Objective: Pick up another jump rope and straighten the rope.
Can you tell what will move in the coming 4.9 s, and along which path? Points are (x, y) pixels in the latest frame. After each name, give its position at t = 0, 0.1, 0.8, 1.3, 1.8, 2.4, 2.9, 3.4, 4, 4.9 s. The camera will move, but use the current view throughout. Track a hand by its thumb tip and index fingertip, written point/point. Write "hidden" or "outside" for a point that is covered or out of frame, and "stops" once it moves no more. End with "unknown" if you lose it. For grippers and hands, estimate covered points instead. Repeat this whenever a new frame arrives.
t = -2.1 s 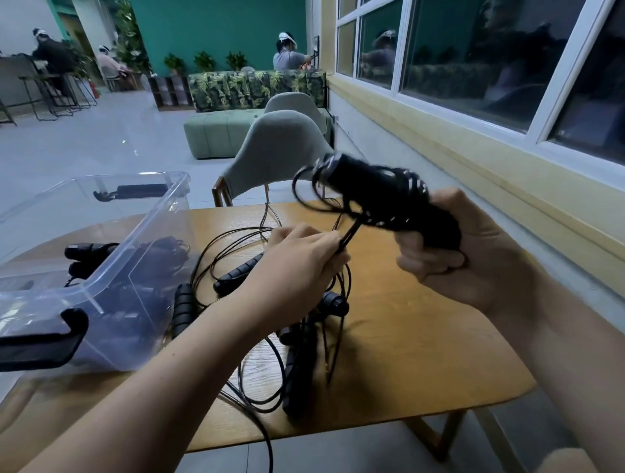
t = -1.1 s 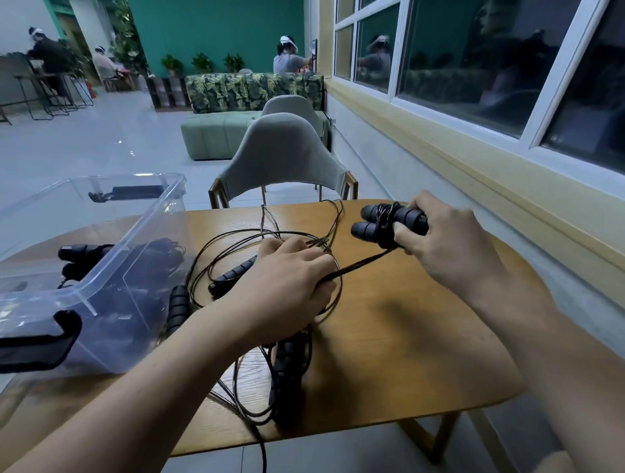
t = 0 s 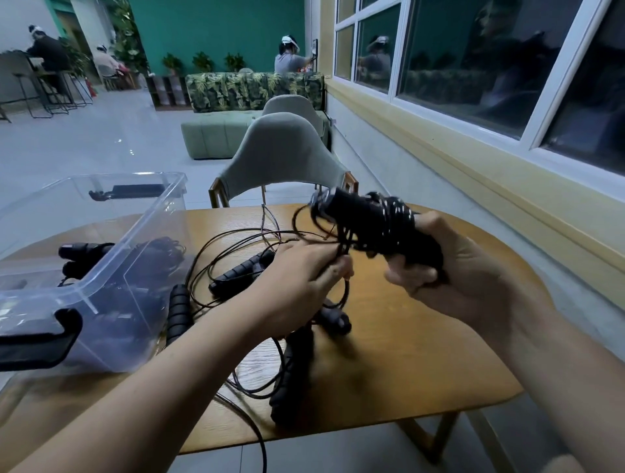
black jump rope with foam handles: (383, 226) (383, 203) (352, 222) (392, 201) (381, 198) (410, 191) (388, 219) (393, 220) (405, 210) (382, 187)
left hand: (346, 260)/(345, 277) (348, 265)/(348, 286) (349, 281)/(345, 289) (328, 278)/(337, 265) (352, 273)/(363, 254) (323, 260)/(317, 260) (334, 288)/(328, 293) (304, 273)/(311, 281) (276, 229)/(295, 238) (341, 244)/(332, 210)
right hand: (404, 219)/(388, 229) (406, 205)/(380, 211) (375, 217)/(363, 213) (416, 199)/(395, 201) (403, 197)/(381, 202) (432, 192)/(412, 191) (407, 218)/(418, 224) (407, 222)/(424, 226) (418, 214)/(436, 219) (403, 187)/(413, 196)

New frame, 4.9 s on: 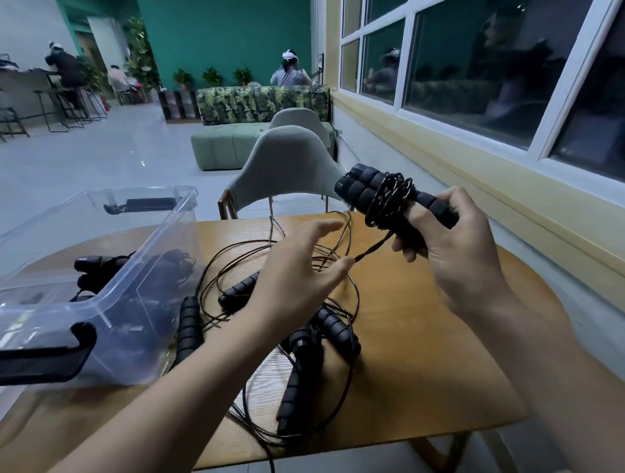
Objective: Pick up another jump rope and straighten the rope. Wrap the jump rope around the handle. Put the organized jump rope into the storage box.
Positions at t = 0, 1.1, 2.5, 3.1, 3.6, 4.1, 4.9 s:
black jump rope with foam handles: (391, 202) (362, 247) (337, 230) (256, 239) (168, 199) (77, 202) (150, 230)
left hand: (350, 258)/(342, 225) (356, 268)/(344, 263) (351, 237)/(354, 262) (285, 214)/(270, 224) (224, 211)/(159, 184) (127, 234)/(82, 185) (148, 251)/(158, 228)
right hand: (412, 203)/(422, 210) (359, 243)/(369, 245) (367, 235)/(373, 223) (290, 296)/(287, 273) (225, 308)/(213, 265) (212, 306)/(193, 273) (215, 310)/(199, 280)

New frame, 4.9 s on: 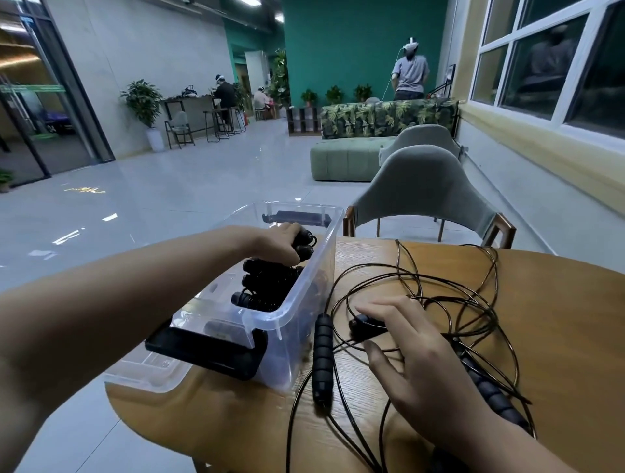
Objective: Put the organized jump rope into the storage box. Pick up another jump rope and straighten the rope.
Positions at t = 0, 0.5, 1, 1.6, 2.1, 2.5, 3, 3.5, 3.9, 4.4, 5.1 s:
black jump rope with foam handles: (301, 244) (296, 249) (288, 251) stops
black jump rope with foam handles: (322, 359) (322, 359) (322, 359) (322, 359) (339, 395) (403, 326) (541, 329) outside (604, 378) (506, 347) outside
left hand: (294, 261)/(302, 240) (287, 252)/(300, 234) (300, 236)/(306, 205) (382, 364)/(382, 335) (342, 369)/(353, 338) (383, 357)/(397, 313) (440, 372)/(443, 325) (430, 313)/(432, 324) (459, 248)/(489, 288) (478, 252)/(504, 280) (495, 336)/(497, 345)
right hand: (370, 346)/(359, 310) (374, 346)/(362, 321) (444, 316)/(435, 298) (418, 380)/(400, 365) (396, 405)/(380, 385) (423, 372)/(418, 313) (537, 331)/(526, 313) outside (524, 360)/(531, 353) (459, 354)/(460, 355) (605, 279)/(624, 287)

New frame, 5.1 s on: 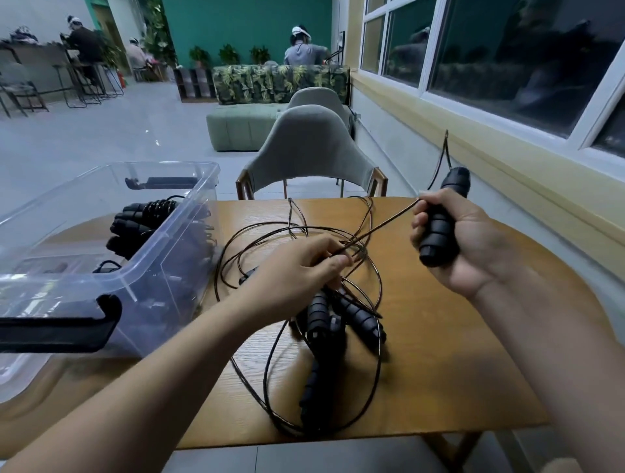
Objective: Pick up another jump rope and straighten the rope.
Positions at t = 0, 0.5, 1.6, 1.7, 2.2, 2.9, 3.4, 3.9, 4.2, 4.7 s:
black jump rope with foam handles: (444, 216) (381, 246) (412, 228) (392, 237) (418, 215) (477, 207) (385, 253) (490, 192) (503, 203) (397, 253)
left hand: (346, 257)/(349, 265) (339, 248)/(341, 255) (332, 227)/(334, 238) (345, 227)/(336, 243) (333, 240)/(329, 252) (322, 229)/(324, 241) (345, 244)/(352, 247) (312, 245)/(312, 254) (304, 237)/(307, 250) (351, 243)/(341, 260)
right hand: (417, 196)/(429, 200) (348, 232)/(352, 239) (383, 209)/(383, 208) (357, 223)/(356, 221) (382, 197)/(385, 199) (446, 182)/(448, 188) (347, 237)/(351, 238) (464, 157)/(467, 164) (480, 166)/(483, 176) (360, 231)/(364, 235)

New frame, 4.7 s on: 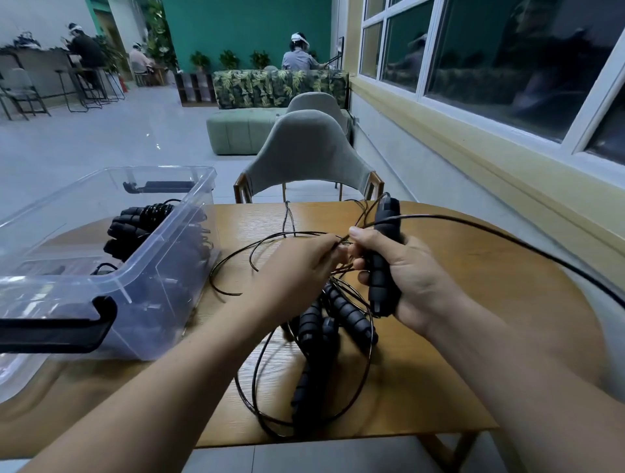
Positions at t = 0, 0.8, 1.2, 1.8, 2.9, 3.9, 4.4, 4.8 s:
black jump rope with foam handles: (385, 256) (485, 212) (400, 246) (419, 226) (378, 258) (493, 203) (409, 241) (385, 248)
left hand: (343, 247)/(333, 263) (312, 236)/(312, 249) (330, 235)/(331, 251) (334, 243)/(332, 258) (346, 243)/(333, 257) (317, 232)/(312, 235) (335, 229)/(326, 234) (348, 239)/(334, 250)
right hand: (350, 234)/(355, 238) (462, 176)/(470, 185) (364, 223)/(367, 228) (388, 200)/(398, 203) (345, 229)/(348, 235) (468, 171)/(483, 178) (376, 212)/(382, 218) (350, 221)/(350, 227)

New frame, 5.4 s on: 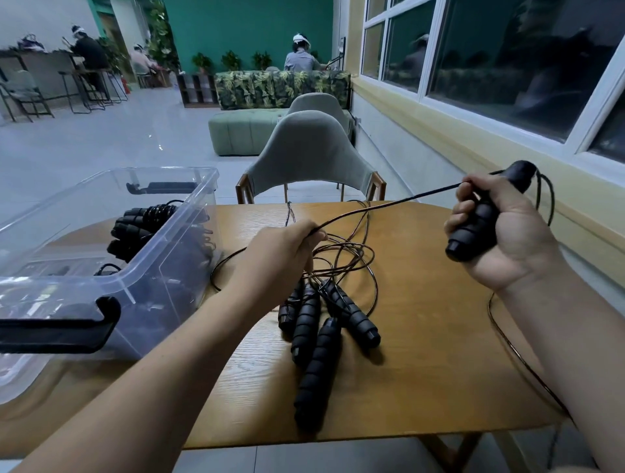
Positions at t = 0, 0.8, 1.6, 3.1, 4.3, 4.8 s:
black jump rope with foam handles: (490, 211) (384, 258) (503, 209) (510, 204) (388, 262) (502, 203)
left hand: (320, 232)/(320, 240) (351, 245)/(343, 252) (324, 224)/(325, 238) (328, 237)/(328, 250) (348, 243)/(334, 259) (335, 241)/(330, 254)
right hand: (466, 174)/(471, 182) (348, 235)/(353, 237) (484, 166)/(489, 180) (488, 165)/(499, 175) (349, 247)/(349, 245) (477, 161)/(485, 172)

